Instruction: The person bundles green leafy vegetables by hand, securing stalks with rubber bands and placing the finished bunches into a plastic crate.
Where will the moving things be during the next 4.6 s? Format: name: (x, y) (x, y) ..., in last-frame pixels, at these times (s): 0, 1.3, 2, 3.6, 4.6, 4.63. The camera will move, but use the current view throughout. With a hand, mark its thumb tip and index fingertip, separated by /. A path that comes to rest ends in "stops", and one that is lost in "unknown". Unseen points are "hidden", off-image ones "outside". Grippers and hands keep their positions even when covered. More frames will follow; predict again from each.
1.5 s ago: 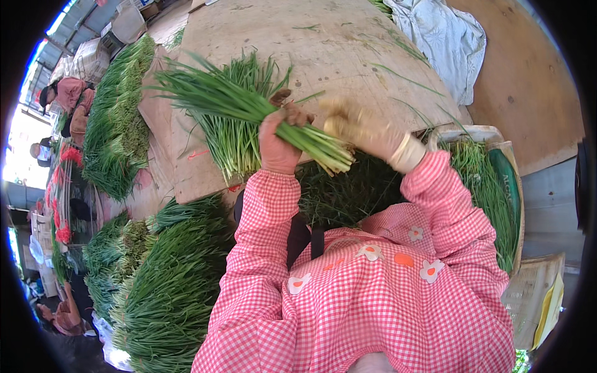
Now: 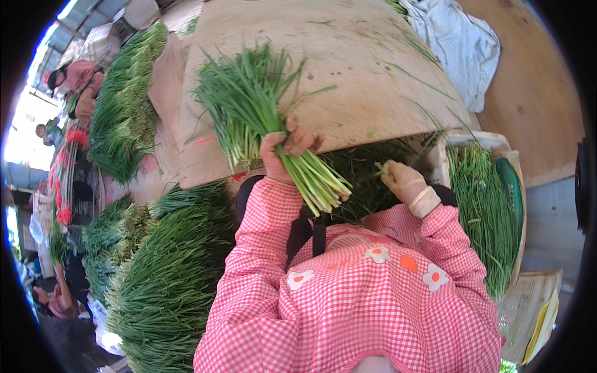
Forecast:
trimmed bunch of green chives: (272, 126) (284, 128) (291, 131) (230, 92) (349, 121) (349, 121)
left hand: (283, 134)/(291, 129) (277, 129)/(288, 117) (276, 135)/(286, 125) (239, 86)/(230, 84) (266, 91)/(257, 63) (286, 89)/(279, 61)
right hand: (385, 176)/(386, 173) (362, 189)/(363, 179) (378, 203)/(380, 200) (245, 140)/(254, 143) (481, 295)/(505, 285) (477, 298)/(502, 289)

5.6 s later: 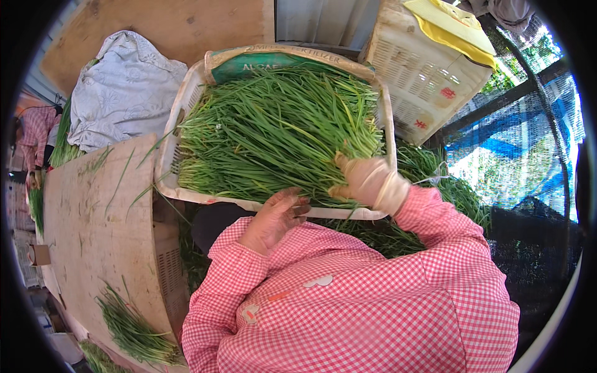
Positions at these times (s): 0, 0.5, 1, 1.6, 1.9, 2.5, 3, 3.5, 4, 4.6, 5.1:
large bunch of chives with yellowed leaves: (298, 145) (299, 136) (259, 156) (258, 161) (265, 162) (251, 163) (253, 159) (255, 159) (173, 187) (160, 239) (158, 241)
left hand: (295, 195)/(300, 190) (289, 188)/(297, 186) (279, 182)/(290, 182) (280, 183)/(287, 181) (282, 185)/(286, 181) (261, 191)/(271, 188) (268, 192)/(277, 185) (268, 189)/(275, 190) (183, 259)/(199, 240) (191, 277)/(198, 268) (190, 282)/(197, 269)
right hand: (335, 193)/(346, 159) (339, 150)/(355, 126) (285, 217)/(283, 201) (294, 208)/(292, 181) (311, 209)/(305, 170) (348, 169)/(338, 132) (292, 222)/(295, 217) (313, 191)/(302, 180) (317, 183)/(303, 173) (257, 197)/(227, 182) (182, 257)/(176, 252)

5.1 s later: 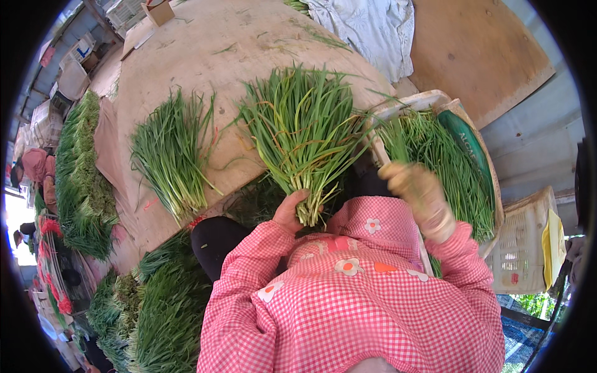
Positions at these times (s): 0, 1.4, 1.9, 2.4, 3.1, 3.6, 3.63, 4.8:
large bunch of chives with yellowed leaves: (303, 135) (286, 100) (271, 74) (288, 72) (334, 49) (313, 67) (313, 66) (321, 101)
left hand: (303, 190)/(316, 190) (286, 132)/(271, 76) (293, 75)/(284, 55) (289, 145)/(247, 113) (284, 220)/(277, 199) (293, 140)/(295, 140) (290, 145)/(293, 146) (274, 167)/(278, 149)
right hand: (397, 186)/(387, 176) (285, 53)/(272, 55) (242, 66)/(247, 45) (285, 19)/(283, 17) outside outside outside (378, 24)/(368, 26)

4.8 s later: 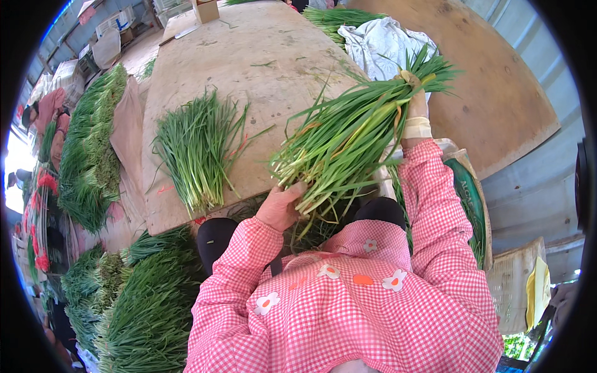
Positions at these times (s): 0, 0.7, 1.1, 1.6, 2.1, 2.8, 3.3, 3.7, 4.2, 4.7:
large bunch of chives with yellowed leaves: (350, 132) (361, 89) (315, 93) (265, 121) (231, 171) (256, 178) (270, 202) (259, 195) (245, 165) (270, 193)
left hand: (299, 181)/(304, 167) (279, 150)/(275, 128) (339, 100)/(304, 56) (233, 80)/(239, 73) (159, 129)/(165, 111) (210, 129)/(219, 114) (214, 140)/(224, 144) (203, 136)/(208, 143) (183, 139)/(190, 139) (206, 179)/(221, 170)
right hand: (409, 74)/(400, 74) (383, 31)/(376, 32) (295, 53)/(295, 42) (304, 176)/(316, 112) (366, 196)/(367, 190) (310, 193)/(311, 145) (279, 187)/(265, 181) (319, 200)/(307, 194) (325, 228)/(333, 187) (354, 152)/(352, 150)

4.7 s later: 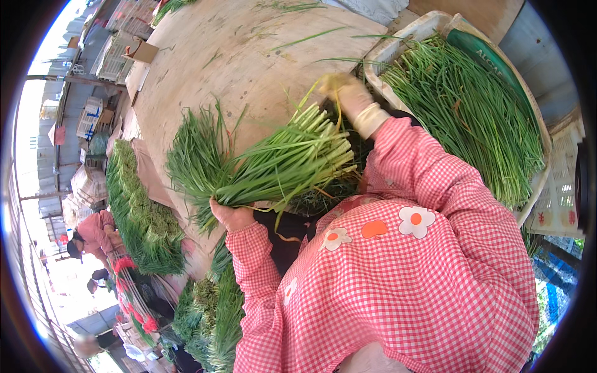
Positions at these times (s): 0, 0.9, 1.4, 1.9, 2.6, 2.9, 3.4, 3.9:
large bunch of chives with yellowed leaves: (275, 168) (260, 175) (266, 178) (284, 185) (265, 180) (270, 187) (248, 176) (259, 176)
left hand: (214, 192)/(222, 177) (208, 208)/(211, 194) (210, 207)/(214, 194) (224, 203)/(228, 196) (221, 206)/(226, 197) (218, 222)/(224, 209) (207, 227)/(208, 211) (208, 224)/(212, 210)
right hand: (323, 85)/(323, 84) (380, 86)/(385, 98) (344, 101)/(340, 101) (348, 104)/(342, 111) (316, 108)/(307, 101) (337, 85)/(321, 67) (306, 180)/(301, 174) (326, 107)/(320, 110)

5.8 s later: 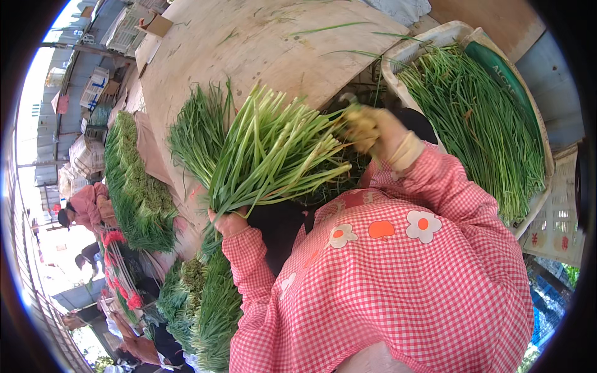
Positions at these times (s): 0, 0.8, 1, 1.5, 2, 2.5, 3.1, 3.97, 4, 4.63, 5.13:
large bunch of chives with yellowed leaves: (266, 159) (277, 165) (275, 157) (270, 145) (261, 150) (258, 142) (265, 148) (231, 171) (231, 173) (236, 182) (244, 183)
left hand: (207, 201)/(216, 185) (220, 195)/(225, 181) (218, 193)/(225, 179) (215, 187)/(219, 172) (219, 188)/(218, 180) (195, 193)/(204, 179) (201, 191)/(207, 179) (148, 195)/(149, 185) (149, 195)/(152, 186) (167, 207)/(170, 201) (175, 205)/(178, 199)
right hand: (354, 110)/(352, 120) (339, 144)/(334, 154) (389, 99)/(378, 105) (304, 169)/(306, 188) (428, 99)/(416, 109) (336, 155)/(323, 142) (398, 77)/(393, 94) (347, 139)/(341, 140) (340, 142)/(332, 143) (351, 138)/(343, 149) (312, 169)/(308, 178)

